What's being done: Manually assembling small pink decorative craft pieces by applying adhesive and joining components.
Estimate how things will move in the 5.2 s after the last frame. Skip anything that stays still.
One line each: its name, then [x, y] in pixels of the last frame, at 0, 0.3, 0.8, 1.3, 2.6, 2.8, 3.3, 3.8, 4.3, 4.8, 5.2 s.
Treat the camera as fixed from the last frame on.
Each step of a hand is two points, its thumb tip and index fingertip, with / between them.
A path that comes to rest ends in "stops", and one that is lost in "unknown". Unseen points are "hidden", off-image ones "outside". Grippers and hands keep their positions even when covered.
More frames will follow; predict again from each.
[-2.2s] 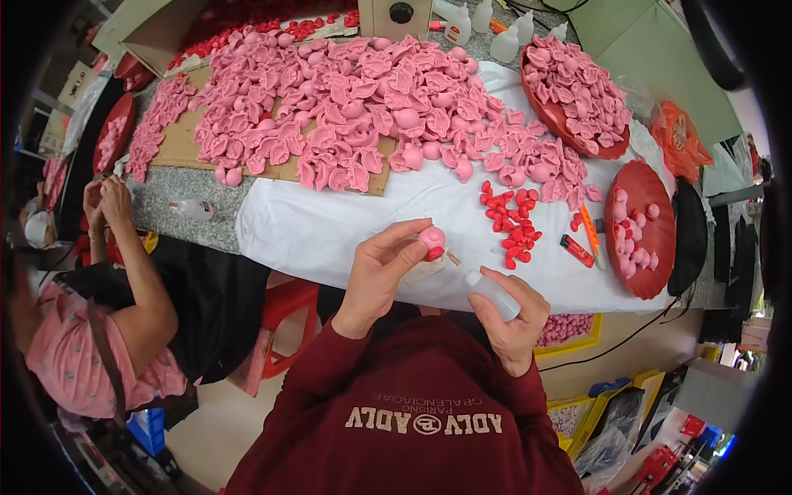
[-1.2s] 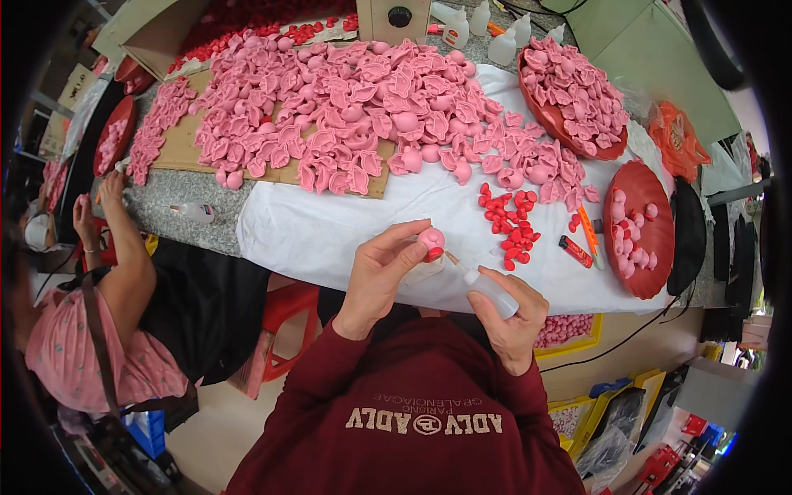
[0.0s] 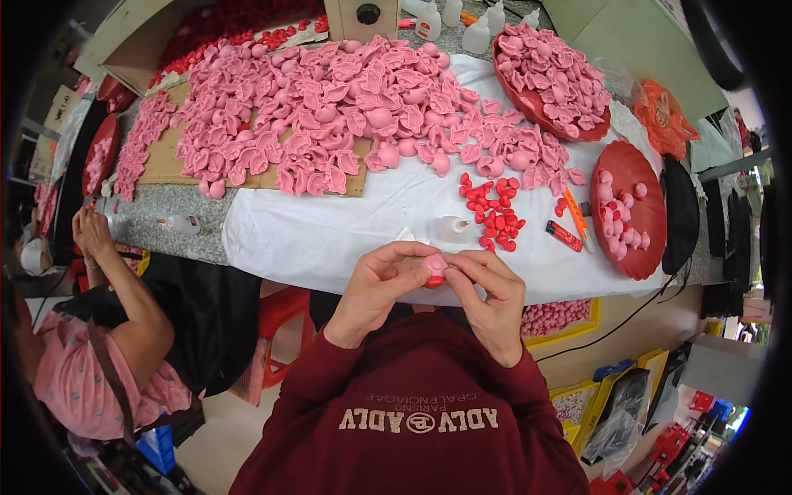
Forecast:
pink toy figure with red feet: [434, 269] [436, 269] [425, 269] [402, 270] [380, 276] [376, 277] [375, 274] [379, 294] [380, 282] [375, 275] [381, 279]
crumpled white tissue: [406, 236] [406, 236] [406, 236] [406, 236] [374, 281] [392, 275] [393, 277] [365, 265] [381, 232] stops
left hand: [426, 270]/[435, 250] [431, 272]/[436, 253] [421, 274]/[427, 255] [400, 272]/[403, 254] [372, 279]/[382, 257] [366, 276]/[377, 256] [363, 274]/[377, 253] [369, 285]/[386, 266] [364, 282]/[379, 261] [364, 277]/[376, 253] [376, 279]/[384, 260]
right hand: [457, 274]/[453, 257] [455, 275]/[450, 257] [445, 276]/[439, 257] [421, 274]/[415, 257] [392, 279]/[385, 261] [413, 278]/[401, 263] [409, 279]/[406, 260] [384, 268]/[384, 257] [413, 252]/[411, 232] [404, 272]/[397, 259] [400, 282]/[392, 268]

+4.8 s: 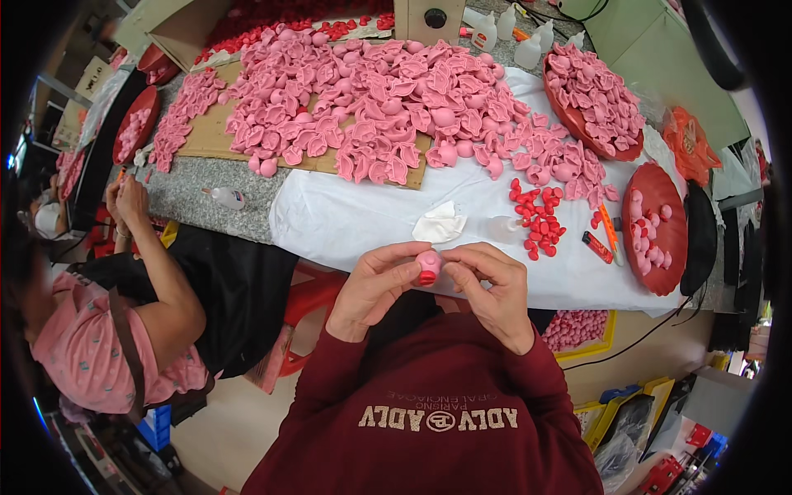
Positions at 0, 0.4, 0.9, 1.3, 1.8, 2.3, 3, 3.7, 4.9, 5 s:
pink toy figure with red feet: [427, 266] [432, 270] [448, 288] [545, 337] hidden hidden hidden hidden hidden hidden
pink plastic half shell: hidden hidden hidden hidden hidden hidden [447, 156] [460, 269] [487, 271] [488, 274]
red plastic feet piece: hidden hidden hidden hidden hidden hidden [531, 247] [530, 251] [501, 273] [502, 275]
left hand: [415, 267]/[427, 245] [426, 270]/[435, 252] [437, 286]/[448, 268] [486, 316]/[497, 310] [489, 309]/[491, 309] [491, 315]/[489, 315] [444, 170]/[451, 150] [445, 271]/[456, 245] [487, 279]/[490, 259] [485, 281]/[490, 261]
right hand: [456, 265]/[451, 252] [451, 274]/[446, 259] [464, 298]/[463, 272] [550, 341]/[545, 324] [597, 296]/[593, 295] [591, 282]/[591, 275] [539, 261]/[544, 254] [524, 259]/[537, 244] [502, 281]/[508, 258] [500, 284]/[506, 263]

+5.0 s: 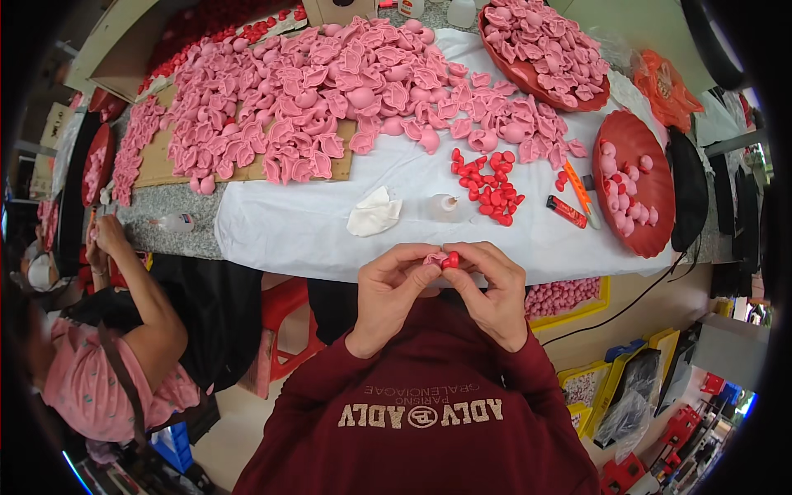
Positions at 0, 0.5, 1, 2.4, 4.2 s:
pink plastic half shell: [436, 260] [428, 257] [422, 260] [432, 256] [420, 301]
red plastic feet piece: [452, 260] [444, 258] [439, 267] [447, 253] [438, 299]
left hand: [433, 269]/[436, 246] [422, 264]/[428, 247] [432, 263]/[431, 245] [427, 262]/[434, 243] [424, 296]/[410, 290]
right hand: [450, 270]/[454, 246] [439, 271]/[442, 248] [436, 289]/[439, 251] [445, 267]/[446, 242] [417, 319]/[442, 280]

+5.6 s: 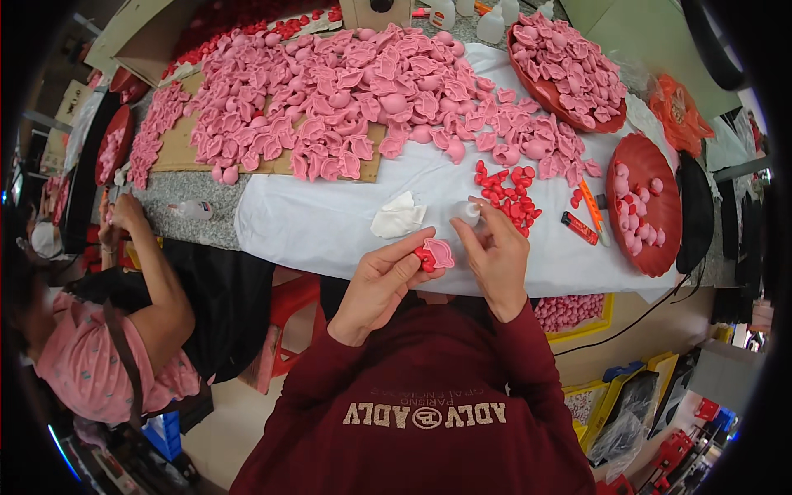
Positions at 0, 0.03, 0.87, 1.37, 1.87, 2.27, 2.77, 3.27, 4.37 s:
translucent glue bottle: [465, 214] [465, 215] [510, 274] [514, 267] [514, 264] [515, 264] [512, 268] [509, 274] [523, 271]
pink plastic half shell: [438, 254] [437, 255] [442, 251] [444, 255] [445, 259] [443, 257] [434, 245] [426, 236] [425, 237]
red plastic feet piece: [424, 259] [424, 258] [429, 257] [430, 262] [431, 264] [430, 262] [422, 255] [412, 244] [410, 244]
left hand: [414, 252]/[428, 228] [414, 253]/[429, 228] [419, 252]/[438, 230] [420, 253]/[438, 230] [424, 258]/[442, 232] [423, 255]/[440, 230] [413, 248]/[428, 219] [400, 238]/[418, 214] [400, 242]/[419, 216]
right hand: [472, 229]/[479, 207] [469, 230]/[474, 208] [499, 283]/[501, 260] [502, 275]/[503, 255] [503, 272]/[503, 252] [503, 272]/[506, 250] [501, 273]/[505, 250] [496, 282]/[504, 255] [501, 282]/[511, 253]

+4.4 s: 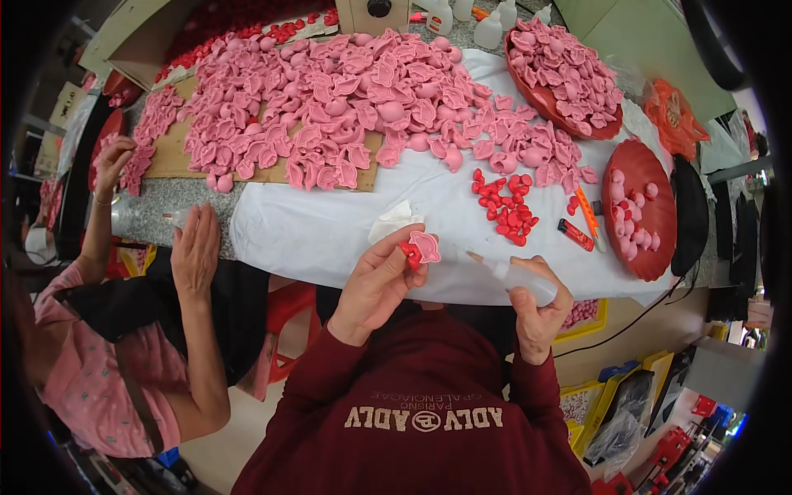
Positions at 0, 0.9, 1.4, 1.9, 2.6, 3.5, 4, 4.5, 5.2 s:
translucent glue bottle: [525, 281] [460, 234] stops
pink plastic half shell: [426, 246] [448, 280] [451, 282] [458, 285] [475, 282] [478, 293] [476, 297] [466, 286] [443, 285]
red plastic feet piece: [411, 254] [433, 280] [436, 282] [444, 285] [463, 288] [486, 303] [485, 306] [472, 295] [438, 292]
pink plastic half shell: hidden hidden [561, 186] [543, 197] [487, 279] [487, 291] [486, 295] [476, 286] [455, 298]
left hand: [401, 251]/[419, 225] [423, 272]/[451, 260] [428, 273]/[453, 264] [435, 274]/[461, 267] [456, 279]/[473, 261] [466, 298]/[474, 274] [466, 297]/[463, 299] [458, 298]/[456, 296] [432, 287]/[433, 285]
right hand: [502, 291]/[512, 263] [517, 246]/[525, 229] [559, 191]/[566, 178] [551, 214]/[552, 195] [498, 294]/[494, 264] [481, 304]/[483, 267] [470, 313]/[478, 279] [464, 311]/[471, 273] [445, 316]/[460, 276]

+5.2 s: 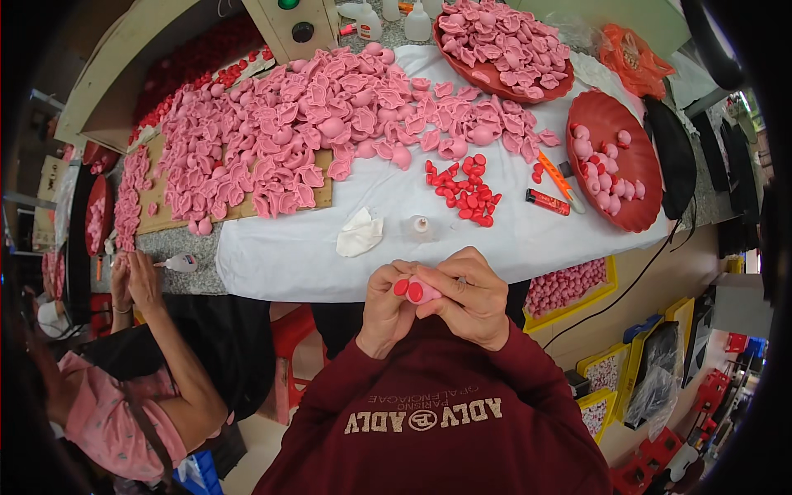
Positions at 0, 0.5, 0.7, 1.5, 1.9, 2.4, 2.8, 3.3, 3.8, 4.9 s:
pink plastic half shell: [412, 282] [432, 282] [432, 278] [429, 271] [417, 264] [410, 263] [433, 271] [435, 273] [491, 254] [455, 280]
red plastic feet piece: [408, 290] [434, 282] [417, 280] [415, 276] [404, 260] [403, 257] [436, 281] [448, 278] [507, 255] [463, 285]
pink plastic half shell: [426, 292] [447, 282] [437, 285] [434, 276] [424, 267] [417, 264] [443, 270] [442, 268] [496, 248] [461, 277]
left hand: [404, 286]/[404, 284] [431, 292]/[422, 274] [431, 298]/[423, 262] [428, 290]/[423, 257] [413, 277]/[419, 250] [407, 271]/[431, 253] [436, 289]/[416, 253] [434, 282]/[411, 236] [454, 299]/[447, 262] [444, 291]/[448, 279]
right hand: [419, 312]/[423, 270] [435, 304]/[436, 261] [429, 307]/[438, 262] [433, 291]/[437, 252] [428, 288]/[433, 250] [421, 280]/[431, 249] [453, 276]/[436, 256] [458, 284]/[442, 254] [508, 258]/[497, 237] [453, 292]/[455, 267]

